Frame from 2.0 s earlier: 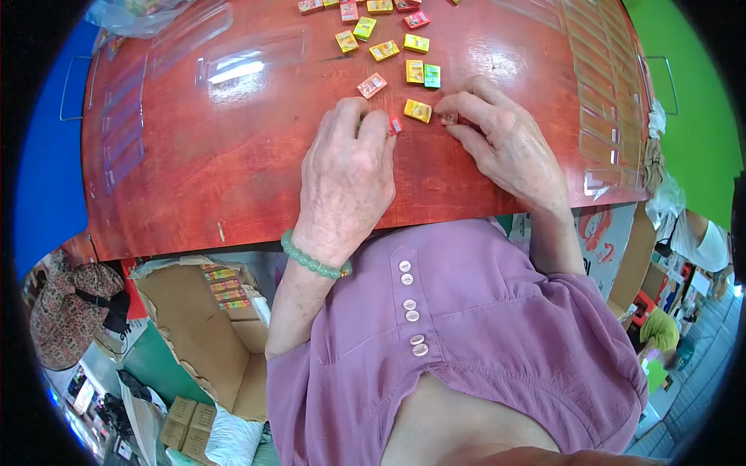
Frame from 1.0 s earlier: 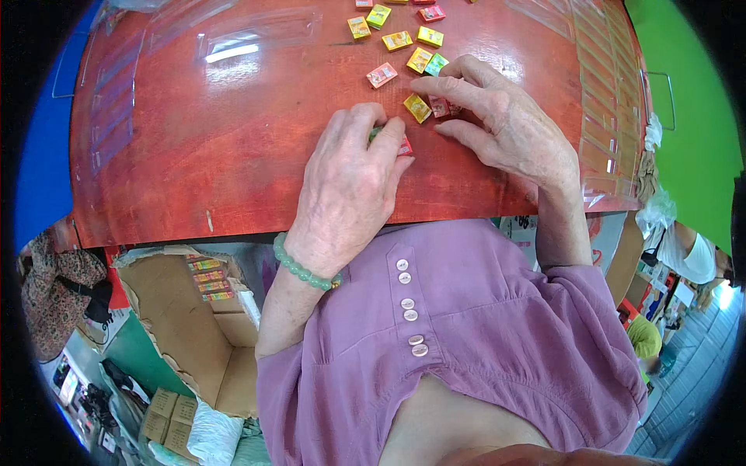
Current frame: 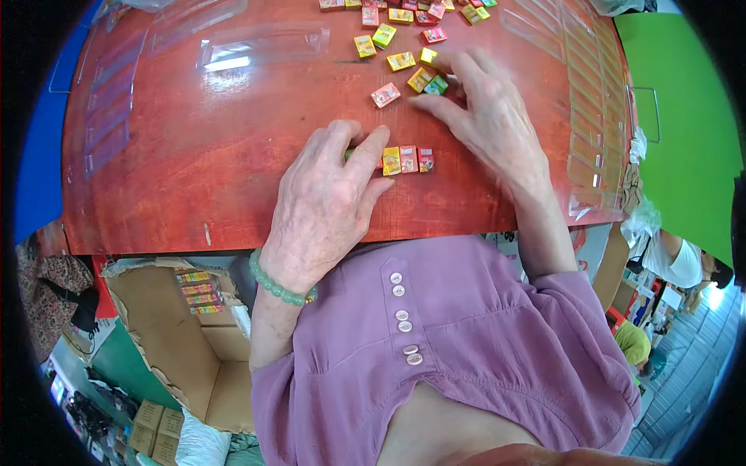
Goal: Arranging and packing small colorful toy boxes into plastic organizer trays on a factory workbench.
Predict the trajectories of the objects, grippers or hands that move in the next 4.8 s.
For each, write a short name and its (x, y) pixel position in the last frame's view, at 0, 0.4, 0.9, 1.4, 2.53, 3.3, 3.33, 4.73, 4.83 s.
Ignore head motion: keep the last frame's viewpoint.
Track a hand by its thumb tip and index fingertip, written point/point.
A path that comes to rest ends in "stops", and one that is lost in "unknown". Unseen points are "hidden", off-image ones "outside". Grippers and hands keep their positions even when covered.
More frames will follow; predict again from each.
green toy box: (350, 155) (357, 154) (356, 154) (291, 161) hidden (301, 172) (300, 172) stops
yellow toy box: (392, 161) (394, 157) (394, 157) (331, 154) stops
pink toy box: (409, 158) (409, 158) (409, 158) (348, 149) stops
red toy box: (425, 160) (425, 160) (425, 160) (365, 148) stops
yellow toy box: (420, 79) (425, 73) (442, 156) (378, 148) (380, 140) stops
green toy box: (436, 86) (443, 77) (456, 156) hidden (400, 142) stops
pink toy box: (385, 94) (385, 94) (385, 94) (385, 94) (385, 94) (410, 94) (410, 101) hidden hidden
lime-yellow toy box: (429, 56) (429, 56) (429, 56) (429, 56) (416, 100) (427, 90) (427, 93) (418, 70) (418, 70)
left hand: (377, 177)/(379, 137) (384, 174)/(386, 144) (386, 175)/(388, 140) (326, 171)/(325, 137) (323, 174)/(315, 137) (324, 176)/(312, 133) (324, 175)/(313, 133) (327, 175)/(317, 127) (324, 181)/(313, 128)
right hand: (423, 95)/(438, 63) (424, 84)/(431, 57) (440, 177)/(434, 135) (373, 164)/(368, 128) (405, 111)/(418, 90) (420, 91)/(415, 62) (423, 101)/(417, 71) (391, 157)/(377, 119) (383, 162)/(370, 118)

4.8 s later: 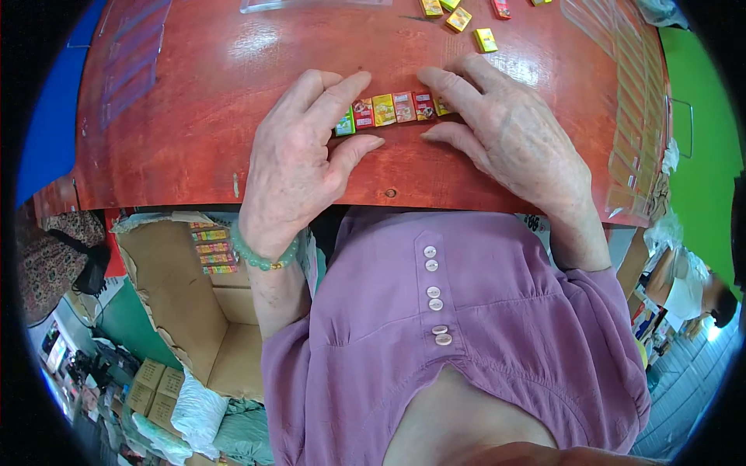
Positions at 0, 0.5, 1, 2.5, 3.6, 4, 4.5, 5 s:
green toy box: (344, 121) hidden hidden hidden hidden hidden (222, 152) (222, 152)
red toy box: (364, 113) hidden hidden hidden hidden hidden (237, 142) (237, 142)
yellow toy box: (384, 110) (377, 111) (376, 111) outside (317, 71) (287, 97) (251, 133) (251, 133)
pink toy box: (404, 107) (397, 107) (395, 110) outside hidden hidden (267, 123) (267, 123)
red toy box: (424, 106) hidden hidden outside (310, 72) (287, 113) stops
yellow toy box: (442, 105) hidden hidden hidden hidden (305, 104) stops
green toy box: (455, 106) (447, 95) (442, 98) hidden hidden (324, 94) stops
yellow toy box: (458, 19) (458, 19) (458, 19) (458, 19) (458, 19) (458, 19) (452, 25) (446, 32)
pink toy box: hidden hidden outside outside outside outside outside (439, 5)
clear plastic tray: (315, 3) (315, 3) (315, 3) (315, 3) (291, 73) (282, 113) (268, 119) (268, 119)
left hand: (372, 139)/(367, 81) (364, 131)/(367, 98) (365, 133)/(365, 97) (320, 3)/outside (347, 118)/(298, 53) (311, 147)/(260, 83) outside outside
right hand: (437, 127)/(427, 79) (412, 126)/(404, 87) (407, 126)/(404, 94) (388, 5)/outside (377, 101)/(348, 59) (404, 101)/(386, 58) (426, 58)/(415, 10) (433, 78)/(428, 31)

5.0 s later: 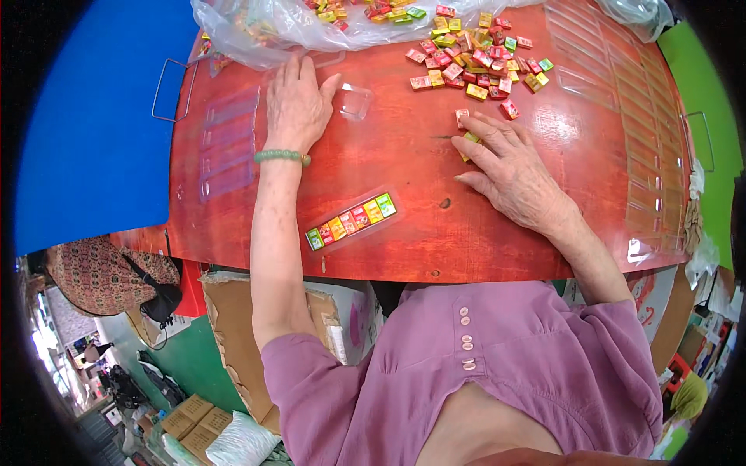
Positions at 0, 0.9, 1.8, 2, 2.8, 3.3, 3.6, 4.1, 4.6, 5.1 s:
pink toy box: hidden (497, 188) (488, 193) (485, 185) (491, 209) (485, 209) (484, 209) (485, 208) hidden hidden
lime-yellow toy box: hidden (516, 158) (508, 186) (504, 190) (501, 197) (501, 205) stops
yellow toy box: (454, 123) (454, 123) (477, 202) (475, 203) (479, 212) (473, 214) (475, 215) (473, 210) stops
yellow toy box: (469, 144) (503, 170) (503, 170) (501, 167) (494, 165) (494, 165) (494, 165) (494, 165) (496, 164) (490, 159)
pink toy box: (463, 118) (484, 136) stops
clear plastic tray: (338, 99) (358, 155) stops
clear plastic tray: (309, 61) (333, 107) stops
left hand: (333, 77)/(308, 59) (429, 185)/(425, 141) (475, 213)/(471, 198) (478, 212)/(475, 192) (472, 226)/(474, 198) (482, 225)/(470, 202) (480, 231)/(474, 196) (484, 233)/(483, 192) (492, 223)/(489, 195) (491, 224)/(488, 197)
right hand: (467, 178)/(459, 140) (523, 156)/(513, 136) (507, 197)/(507, 173) (504, 205)/(500, 174) (503, 213)/(497, 187) (499, 219)/(493, 198) (496, 223)/(493, 195) (504, 221)/(496, 189) (499, 178)/(498, 144) (512, 178)/(507, 146)

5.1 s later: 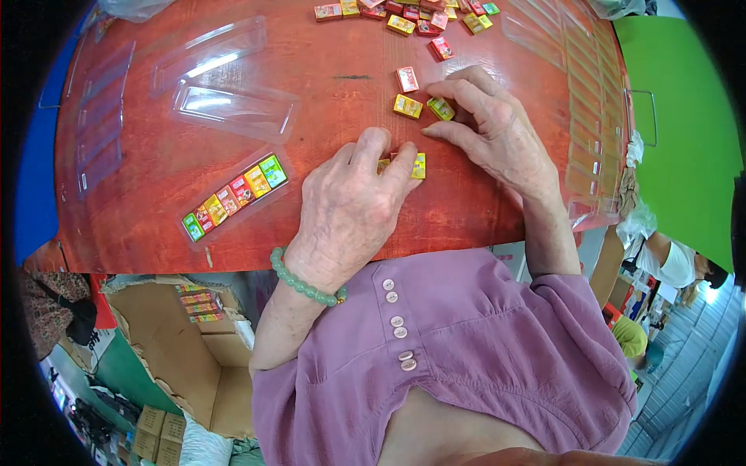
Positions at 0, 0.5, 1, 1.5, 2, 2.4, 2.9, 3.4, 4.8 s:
lime-yellow toy box: (417, 165) (413, 164) (410, 164) (408, 164) (405, 161) (401, 165) (402, 168) (404, 170) (323, 123)
yellow toy box: (384, 165) (378, 164) (377, 164) (373, 164) (369, 173) hidden hidden hidden hidden
yellow toy box: (408, 106) (399, 109) (414, 133) (431, 134) (429, 142) (416, 163) (419, 165) (419, 165) (337, 124)
lime-yellow toy box: (441, 108) (422, 110) (436, 131) (462, 132) (445, 139) (430, 162) (435, 161) (435, 161) (352, 124)
pink toy box: (407, 79) (407, 79) (407, 79) (407, 79) (407, 79) (407, 79) (398, 95) (457, 52) hidden
red toy box: (441, 48) (441, 48) (441, 48) (441, 48) (441, 48) (441, 48) (441, 48) (441, 50) (372, 122)
left hand: (410, 186)/(406, 153) (403, 185)/(398, 152) (399, 182)/(400, 152) (400, 185)/(396, 149) (382, 189)/(382, 138) (382, 189)/(386, 160) (392, 192)/(390, 156) (394, 191)/(392, 157) (312, 142)/(304, 115)
right hand: (435, 130)/(431, 92) (419, 123)/(400, 96) (438, 143)/(431, 122) (455, 148)/(447, 117) (438, 157)/(430, 128) (427, 175)/(420, 147) (401, 106)/(402, 82) (447, 66)/(440, 37) (362, 134)/(359, 103)

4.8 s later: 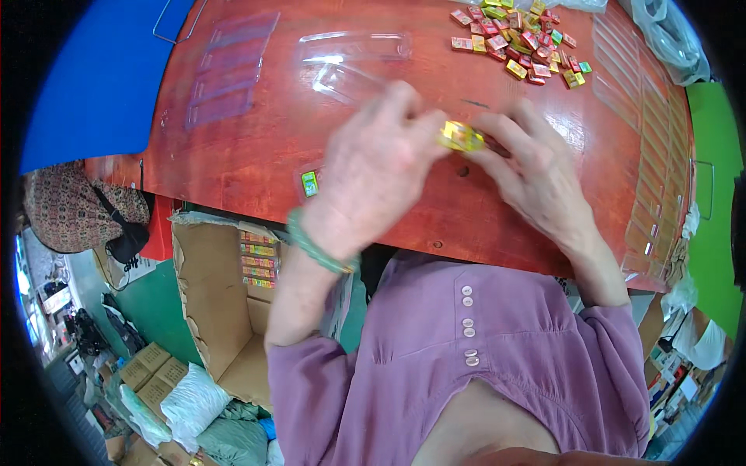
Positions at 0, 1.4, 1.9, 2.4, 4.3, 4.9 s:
pink toy box: hidden (358, 77) (393, 103) hidden (327, 156) (327, 156)
lime-yellow toy box: (450, 134) (371, 86) (403, 106) (371, 117) (336, 150) (336, 150)
yellow toy box: hidden (351, 69) hidden hidden (312, 163) (312, 163)
yellow toy box: (462, 137) (384, 93) (417, 108) (383, 115) (348, 143) (348, 143)
lime-yellow toy box: (473, 141) (396, 101) (433, 111) (396, 113) (363, 136) (363, 136)
pink toy box: hidden (420, 116) (464, 116) (426, 110) (393, 122) (393, 122)
red toy box: (490, 143) (409, 110) (447, 114) (409, 113) (377, 129) (377, 129)
clear plastic tray: (350, 85) (383, 96) (416, 110) (382, 116) (354, 142) (354, 142)
pink toy box: hidden hidden hidden hidden (577, 144) (569, 170)
pink toy box: hidden hidden hidden hidden (505, 118) (498, 135)
left hand: (438, 147)/(437, 123) (344, 104)/(346, 79) (382, 131)/(392, 94) (350, 138)/(363, 101) (483, 176)/(501, 125) (494, 189)/(512, 158)
right hand: (476, 152)/(479, 126) (424, 137)/(427, 117) (469, 144)/(464, 119) (426, 140)/(417, 113) (527, 193)/(539, 145) (557, 174)/(555, 148)

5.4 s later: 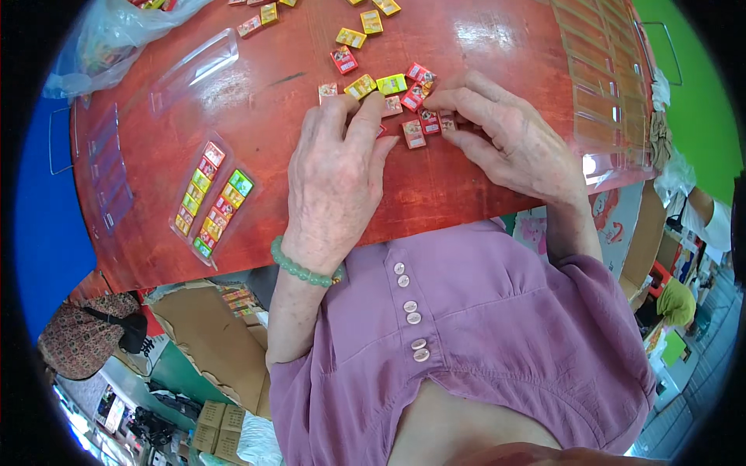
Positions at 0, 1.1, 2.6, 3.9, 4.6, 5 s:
pink toy box: (392, 106) (379, 150) (355, 172) (360, 171) (362, 171) hidden
pink toy box: (414, 134) (401, 149) (362, 158) stops
red toy box: (429, 121) (420, 145) (379, 147) stops
pink toy box: (448, 121) hidden (395, 137) stops
red toy box: (415, 97) (415, 97) (417, 95) (397, 69) (385, 69) (384, 69)
red toy box: (420, 75) (420, 75) (420, 73) (410, 67) (433, 65) hidden
lime-yellow toy box: (392, 84) (392, 84) (392, 84) (377, 90) (403, 66) (403, 65)
left hand: (381, 141)/(374, 100) (371, 172)/(364, 153) (368, 187)/(339, 142) (371, 188)/(345, 147) (371, 187)/(348, 147) unknown
right hand: (448, 134)/(429, 101) (410, 159)/(408, 130) (428, 107)/(416, 50) (394, 76)/(390, 56) (412, 78)/(398, 48) (393, 83)/(380, 47)

